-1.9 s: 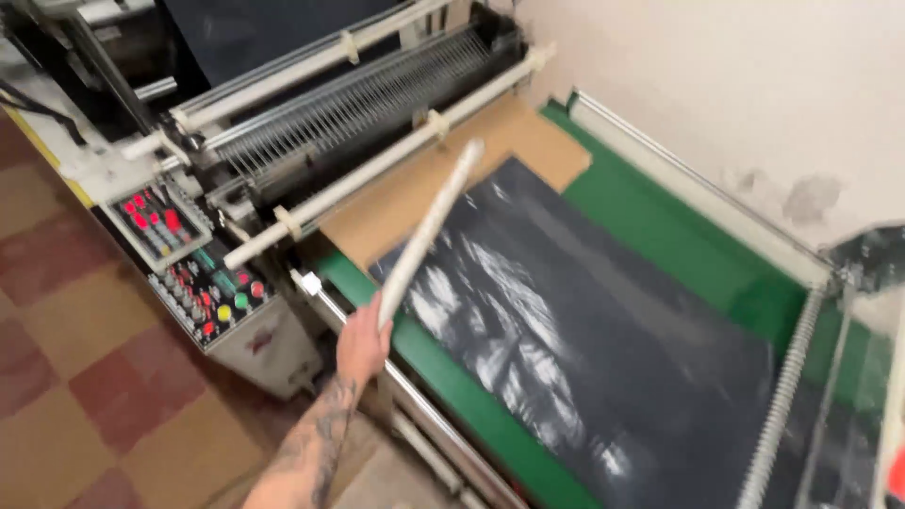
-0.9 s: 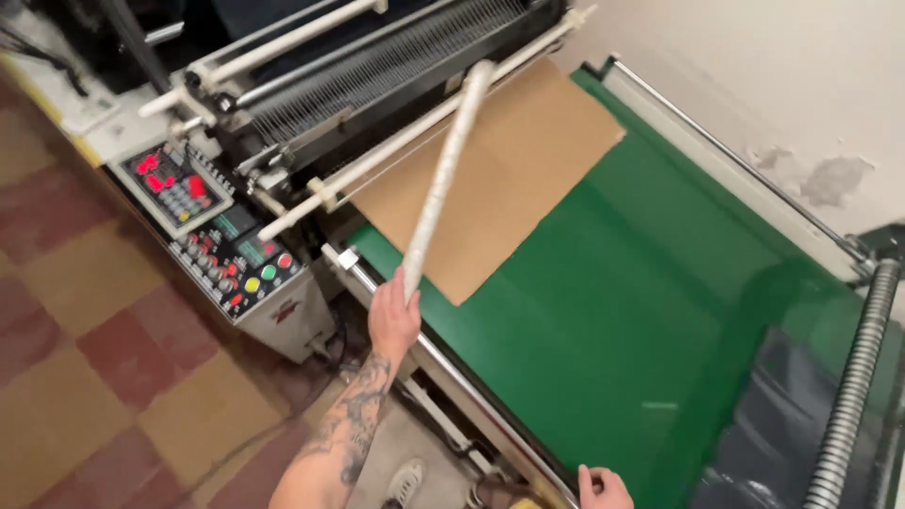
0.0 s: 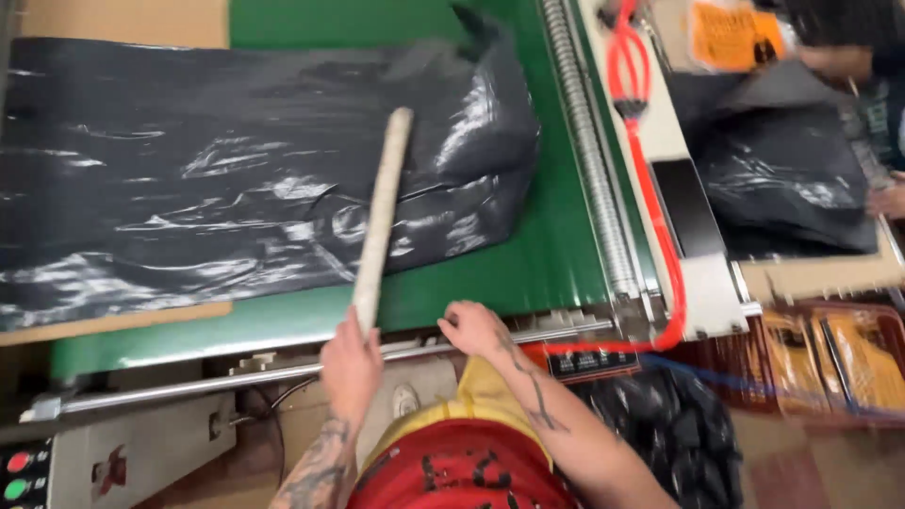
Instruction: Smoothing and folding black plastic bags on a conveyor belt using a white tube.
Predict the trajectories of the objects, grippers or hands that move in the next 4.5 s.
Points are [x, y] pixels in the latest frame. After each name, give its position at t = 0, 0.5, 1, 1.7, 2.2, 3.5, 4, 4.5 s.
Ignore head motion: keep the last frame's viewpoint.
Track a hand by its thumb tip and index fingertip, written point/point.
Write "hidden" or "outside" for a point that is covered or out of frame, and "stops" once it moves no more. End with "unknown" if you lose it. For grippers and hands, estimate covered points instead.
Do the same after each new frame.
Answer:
white tube: [380, 226] [450, 231] [55, 257] [22, 270] [75, 276] [149, 237] [204, 251] [457, 227]
black plastic bag: [269, 177] [285, 187] [262, 202] [262, 202] [262, 202] hidden hidden hidden
black plastic bag: hidden hidden hidden hidden hidden hidden [98, 190] [257, 182]
left hand: [373, 332]/[354, 310] [411, 331]/[400, 295] [148, 353]/[94, 345] [131, 360]/[77, 359] [162, 353]/[109, 348] [217, 358]/[177, 348] [250, 346]/[210, 329] [429, 330]/[419, 295]
right hand: [440, 322]/[448, 322] [452, 299]/[458, 282] [441, 309]/[453, 281] [443, 306]/[454, 277] [443, 305]/[452, 278] [434, 305]/[452, 278] [437, 305]/[450, 279] [453, 293]/[455, 294]

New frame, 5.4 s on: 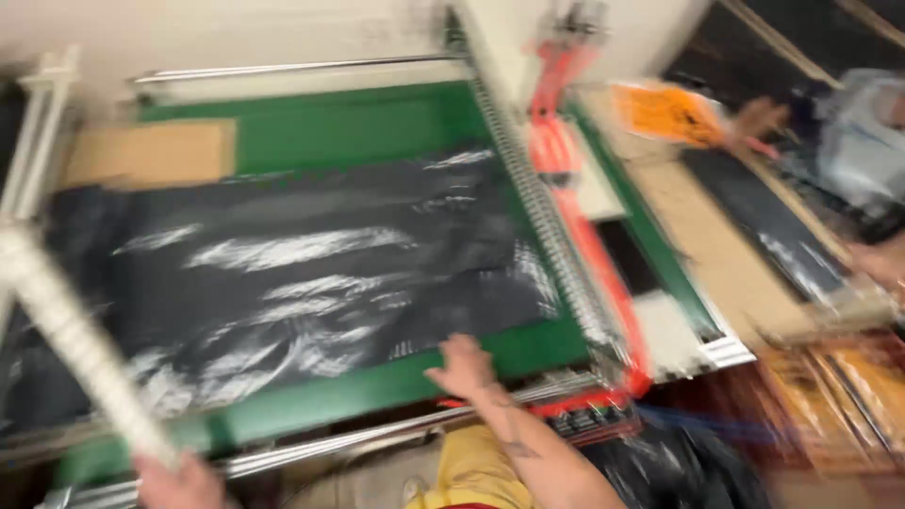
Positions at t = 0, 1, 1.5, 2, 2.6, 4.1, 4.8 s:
white tube: [82, 346] [424, 306] [8, 419] [240, 376] [416, 305] [465, 271] [24, 372]
black plastic bag: [64, 290] [239, 286] [265, 297] [265, 297] hidden hidden hidden
black plastic bag: hidden hidden hidden [106, 318] [216, 291] hidden hidden
black plastic bag: hidden hidden hidden hidden hidden [242, 282] [283, 295]
left hand: [187, 452]/[155, 460] [396, 405]/[388, 373] [133, 473]/[80, 482] [268, 428]/[239, 409] [407, 396]/[395, 364] [453, 350]/[441, 321] [150, 457]/[106, 461]
right hand: [427, 372]/[442, 346] [434, 348]/[435, 337] [429, 365]/[443, 340] [430, 365]/[439, 340] [437, 353]/[441, 340] [437, 365]/[443, 340] [428, 374]/[444, 337]

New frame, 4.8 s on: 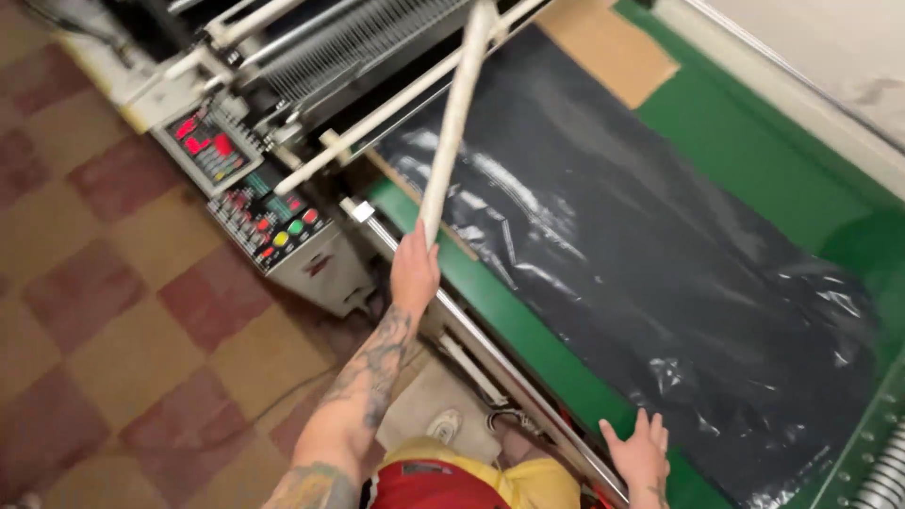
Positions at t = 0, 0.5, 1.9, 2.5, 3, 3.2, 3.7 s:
white tube: [452, 127] [519, 202] [421, 138] [636, 382] [683, 392] [620, 299] [456, 168]
black plastic bag: hidden [526, 166] [599, 239] hidden hidden hidden hidden
black plastic bag: hidden hidden hidden [583, 195] [591, 207] [588, 215] [588, 215]
left hand: [435, 245]/[420, 220] [476, 284]/[471, 257] [414, 235]/[400, 210] [595, 426]/[608, 393] [569, 414]/[593, 389] [512, 351]/[528, 322] [447, 268]/[432, 241]
right hand: [604, 418]/[644, 411] [599, 412]/[635, 404] [605, 408]/[646, 406] [619, 411]/[652, 408] [641, 415]/[641, 434] [653, 416]/[692, 416] [670, 430]/[709, 449]

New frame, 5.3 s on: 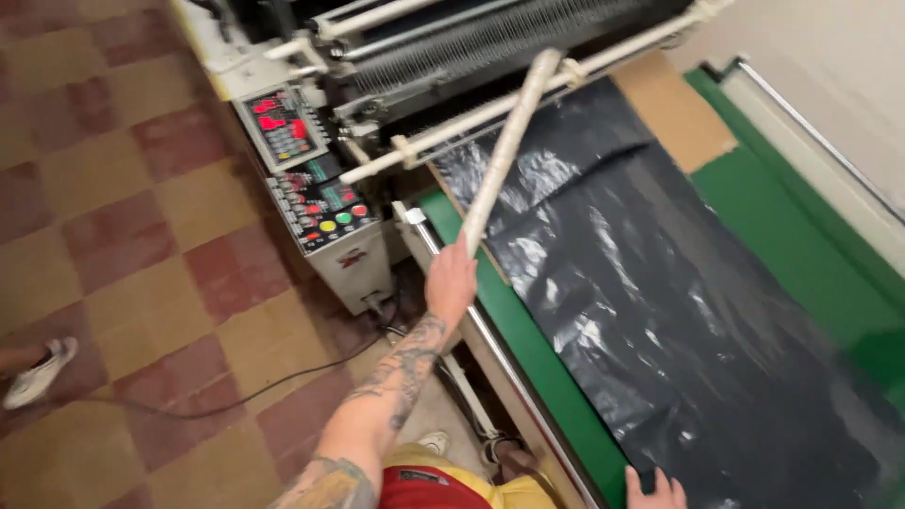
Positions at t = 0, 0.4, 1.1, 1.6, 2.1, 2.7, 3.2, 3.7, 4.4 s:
white tube: [505, 156] [628, 351] [692, 434] [514, 166] [528, 167] [530, 168] [521, 201] [510, 196] [710, 386]
black plastic bag: [544, 148] [629, 214] [718, 290] [666, 316] stops
left hand: [474, 259]/[463, 232] [576, 401]/[584, 369] [578, 436]/[603, 413] [480, 275]/[465, 247] [479, 275]/[471, 249] [477, 277]/[469, 250] [489, 277]/[480, 250] [485, 270]/[474, 243] [622, 432]/[634, 399]
right hand: [633, 466]/[661, 463] [633, 475]/[659, 473] [682, 493]/[684, 502] [637, 474]/[658, 478] [652, 476]/[665, 485] [655, 472]/[655, 481] unknown

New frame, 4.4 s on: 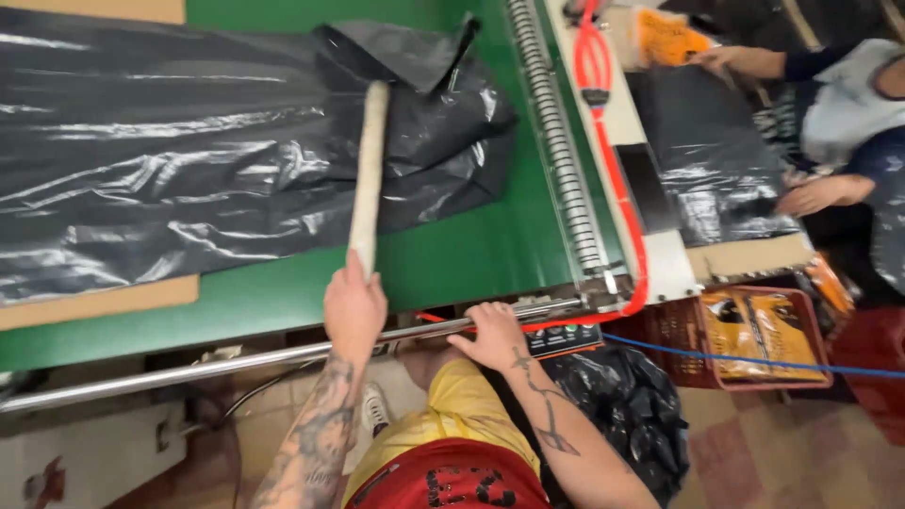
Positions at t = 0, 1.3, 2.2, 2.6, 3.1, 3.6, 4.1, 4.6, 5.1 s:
white tube: [368, 184] [122, 240] [87, 264] [429, 247] [345, 211] outside [344, 212] [429, 214] [31, 277]
black plastic bag: [247, 156] [274, 164] [274, 164] hidden hidden hidden hidden hidden hidden
black plastic bag: hidden hidden [105, 158] [267, 147] [257, 168] [257, 168] hidden hidden hidden
black plastic bag: hidden hidden hidden hidden hidden hidden [237, 175] [284, 182] [284, 182]
left hand: [373, 280]/[351, 253] [187, 334]/[140, 324] [181, 348]/[130, 339] [438, 305]/[419, 283] [337, 327]/[316, 302] [132, 359]/[75, 367] [361, 318]/[337, 298] [400, 323]/[386, 295] [152, 356]/[97, 355]
right hand: [452, 340]/[468, 316] [429, 278]/[442, 248] [426, 282]/[434, 251] [442, 278]/[455, 285] [449, 254]/[461, 234] [439, 278]/[445, 251] [438, 268]/[443, 269] [443, 259]/[446, 254] [429, 286]/[438, 259]

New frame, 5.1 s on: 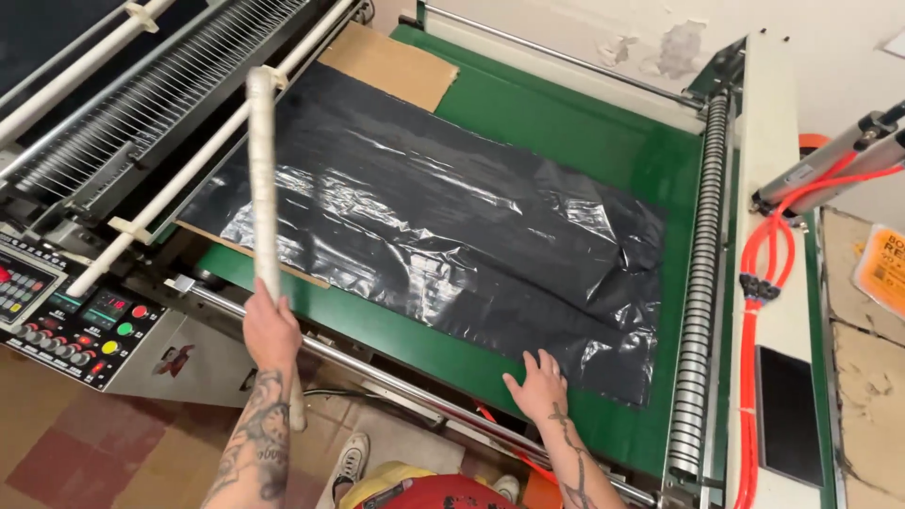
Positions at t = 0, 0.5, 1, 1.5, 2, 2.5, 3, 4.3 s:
white tube: [264, 212] [320, 217] [565, 330] [343, 213] [246, 211] [523, 297] [445, 250] [533, 335]
black plastic bag: hidden [319, 178] [439, 208] [446, 242] [446, 242] hidden hidden hidden
black plastic bag: hidden hidden hidden hidden [290, 158] [400, 203] [420, 218] hidden
left hand: [286, 298]/[261, 278] [319, 308]/[300, 285] [523, 381]/[532, 349] [335, 319]/[319, 294] [277, 294]/[251, 277] [478, 384]/[473, 354] [391, 343]/[386, 314] [486, 395]/[489, 364]
right hand: [504, 374]/[526, 356] [505, 375]/[524, 354] [523, 373]/[523, 363] [502, 375]/[521, 357] [506, 380]/[521, 357] [521, 361]/[530, 379] [522, 361]/[528, 362] [508, 369]/[517, 385]

